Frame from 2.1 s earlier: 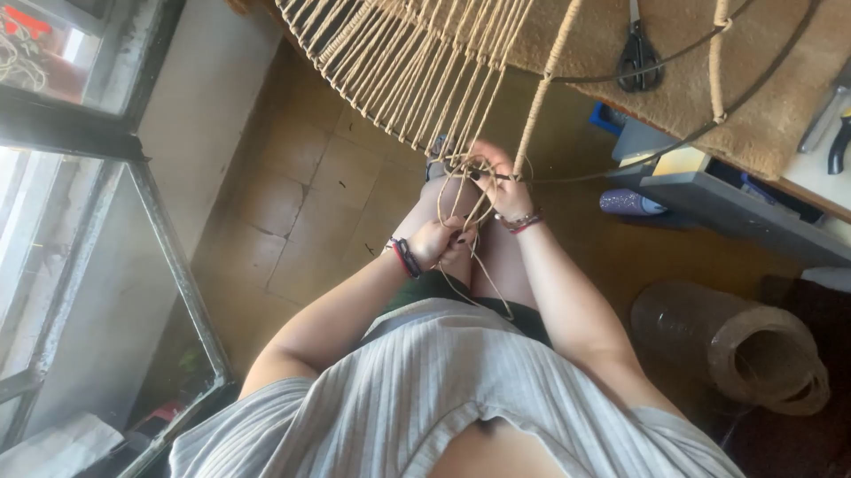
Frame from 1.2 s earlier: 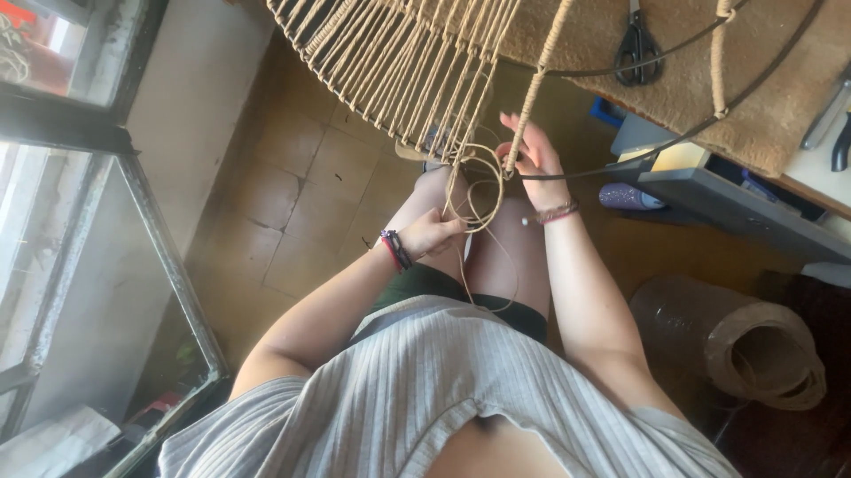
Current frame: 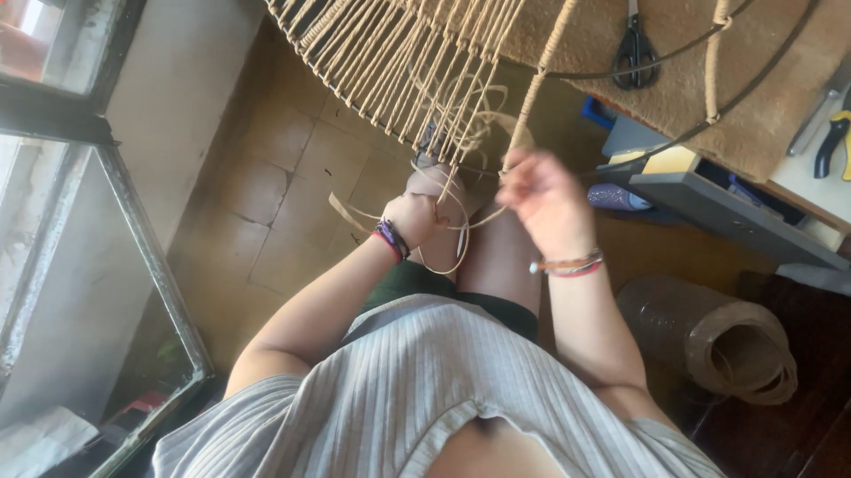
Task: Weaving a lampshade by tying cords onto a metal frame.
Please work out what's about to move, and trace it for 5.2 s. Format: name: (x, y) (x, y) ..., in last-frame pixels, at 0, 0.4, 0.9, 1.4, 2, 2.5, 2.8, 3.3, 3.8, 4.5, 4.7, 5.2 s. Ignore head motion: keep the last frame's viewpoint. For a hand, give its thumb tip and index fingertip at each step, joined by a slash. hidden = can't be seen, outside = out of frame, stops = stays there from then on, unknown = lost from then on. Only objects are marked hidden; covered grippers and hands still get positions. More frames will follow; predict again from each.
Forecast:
loose tan paper cord: (459, 166) (452, 195) (472, 181) (507, 164) (489, 161) (500, 145) (484, 164) (470, 163) (473, 159) (467, 169) (466, 169) (477, 183)
left hand: (448, 220)/(429, 221) (459, 228)/(481, 244) (473, 237)/(465, 249) (438, 222)/(444, 221) (462, 235)/(436, 243) (466, 191)/(464, 183) (485, 212)/(489, 204) (480, 237)/(478, 227) (469, 190)/(476, 186) (457, 202)/(466, 218) (469, 202)/(467, 211) (466, 181)/(464, 195)
right hand: (540, 194)/(514, 159) (489, 304)/(480, 306) (523, 169)/(514, 182) (674, 212)/(644, 222) (519, 189)/(531, 199) (537, 190)/(541, 172) (502, 249)/(489, 248) (492, 235)/(486, 224) (498, 247)/(484, 251) (524, 174)/(528, 175) (531, 170)/(532, 173) (519, 121)/(507, 118)

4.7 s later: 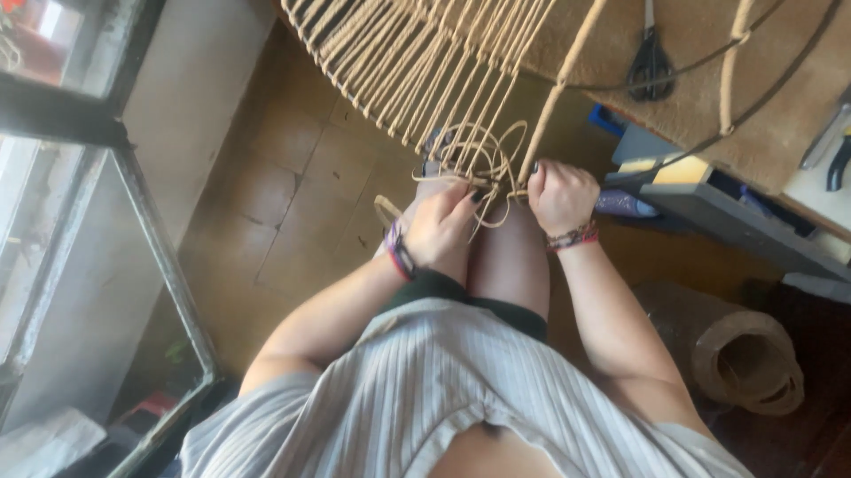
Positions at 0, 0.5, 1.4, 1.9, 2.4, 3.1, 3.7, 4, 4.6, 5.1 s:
loose tan paper cord: (476, 162) (486, 178) (490, 174) (484, 157) (493, 125) (482, 142) (526, 94) (519, 104) (510, 92) (539, 36)
left hand: (479, 193)/(477, 203) (474, 177)/(472, 190) (462, 227)/(470, 225) (502, 56)/(507, 47) (498, 81)/(492, 96) (484, 211)/(467, 226) (450, 154)/(454, 111) (462, 156)/(486, 111) (524, 115)/(505, 85) (568, 55)/(574, 3)
right hand: (540, 165)/(540, 168) (528, 117)/(517, 113) (520, 86)/(525, 114) (532, 21)/(528, 22) (543, 81)/(535, 73) (527, 99)/(522, 113) (668, 78)/(661, 83) (622, 19)/(602, 5) (513, 41)/(500, 38) outside

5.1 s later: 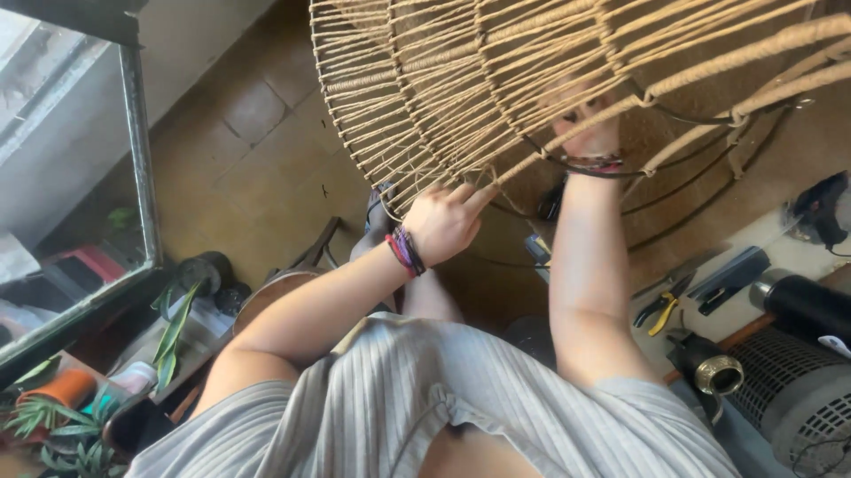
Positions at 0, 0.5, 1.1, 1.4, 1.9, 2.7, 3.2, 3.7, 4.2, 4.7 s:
loose tan paper cord: (468, 179) (507, 199) (450, 206) (414, 189) (433, 196) (507, 213) (498, 214) (491, 206) (491, 210) (496, 219)
black binder clip: (798, 102) (798, 102) (798, 102) hidden hidden (817, 181) outside (561, 223) (528, 181) (526, 188)
left hand: (473, 216)/(491, 181) (540, 146)/(558, 121) (530, 158)/(529, 156) (455, 214)/(464, 210) (458, 227)/(458, 217) (497, 247)/(504, 236) (494, 238)/(511, 225) (485, 233)/(511, 206) (485, 246)/(507, 201) (488, 258)/(510, 212)
right hand: (583, 100)/(587, 70) (591, 93)/(583, 103) (550, 177)/(556, 157) (546, 165)/(537, 170) (508, 248)/(531, 229) (750, 173)/(791, 119) (795, 182)/(830, 161) (548, 225)/(547, 202) (539, 190)/(547, 182) (538, 196)/(545, 188)

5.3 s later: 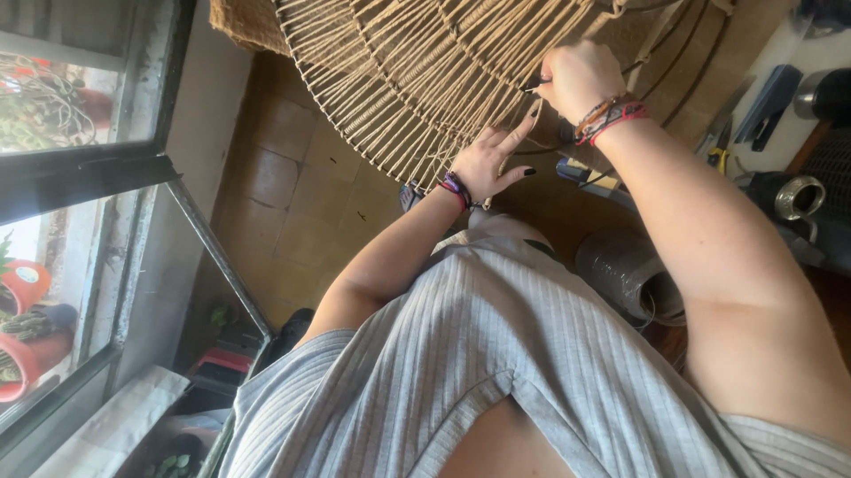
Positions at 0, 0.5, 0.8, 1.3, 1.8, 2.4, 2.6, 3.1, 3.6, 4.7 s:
loose tan paper cord: (519, 135) (521, 129) (522, 130) (524, 132) (525, 135) (527, 138) (527, 141) (472, 175) (463, 173) (424, 235)
black binder clip: (533, 84) (539, 85) (581, 78) (547, 85) (535, 89) (536, 92) (535, 93) (518, 105) (518, 105) hidden
left hand: (525, 170)/(529, 117) (522, 170)/(528, 119) (522, 171)/(528, 117) (525, 175)/(532, 119) (526, 175)/(533, 123) (525, 178)/(534, 124) (524, 179)/(535, 125) (481, 165)/(508, 122) (425, 240)/(414, 223) (432, 287)/(436, 279)
right hand: (545, 86)/(550, 75) (552, 94)/(542, 80) (586, 85)/(576, 71) (564, 92)/(549, 72) (554, 88)/(542, 79) (549, 81)/(540, 80) (552, 81)/(543, 84) (541, 100)/(559, 42) (516, 208)/(508, 204) (457, 224)/(490, 199)

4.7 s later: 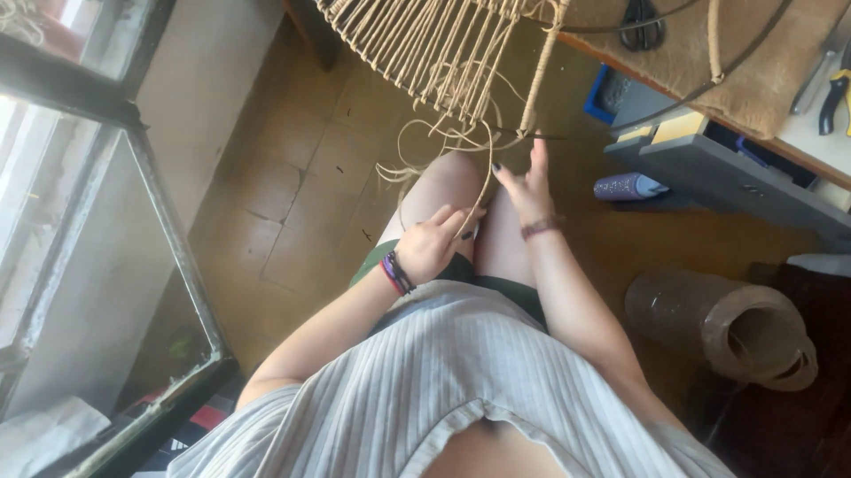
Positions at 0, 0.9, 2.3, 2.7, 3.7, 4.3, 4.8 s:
loose tan paper cord: (455, 143) (504, 187) (463, 196) (479, 206) (454, 191) (467, 186) (462, 177)
left hand: (464, 235)/(471, 221) (493, 197)/(485, 163) (416, 160)/(463, 161) (425, 218)/(424, 205) (305, 183)/(307, 212) (462, 204)/(456, 187) (438, 204)/(446, 166)
right hand: (495, 165)/(539, 134) (515, 212)/(502, 247) (467, 235)/(498, 151) (504, 203)/(511, 200) (496, 177)/(488, 180) (501, 200)/(487, 190) (486, 240)/(489, 205)

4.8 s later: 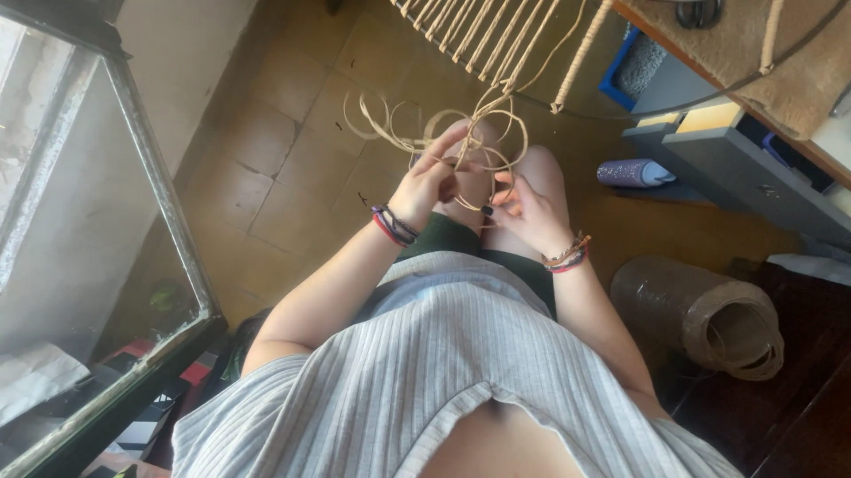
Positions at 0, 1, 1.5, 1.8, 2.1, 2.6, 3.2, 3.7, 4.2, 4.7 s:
loose tan paper cord: (476, 143) (477, 138) (462, 156) (471, 155) (472, 160) (475, 136) (447, 129) (450, 143) (499, 123) (472, 136)
left hand: (448, 168)/(461, 129) (454, 253)/(469, 253) (455, 149)/(452, 151) (461, 141)/(456, 162) (451, 130)/(464, 137) (394, 149)/(405, 104) (251, 123)/(279, 151) (335, 182)/(345, 177) (416, 146)/(417, 142) (377, 213)/(380, 196)
right hand: (492, 213)/(499, 177) (524, 167)/(509, 145) (504, 204)/(484, 191) (488, 157)/(489, 120) (490, 139)/(483, 134) (534, 135)/(524, 136) (579, 139)/(570, 151) (608, 135)/(591, 151) (574, 154)/(569, 177) (567, 159)/(564, 185)

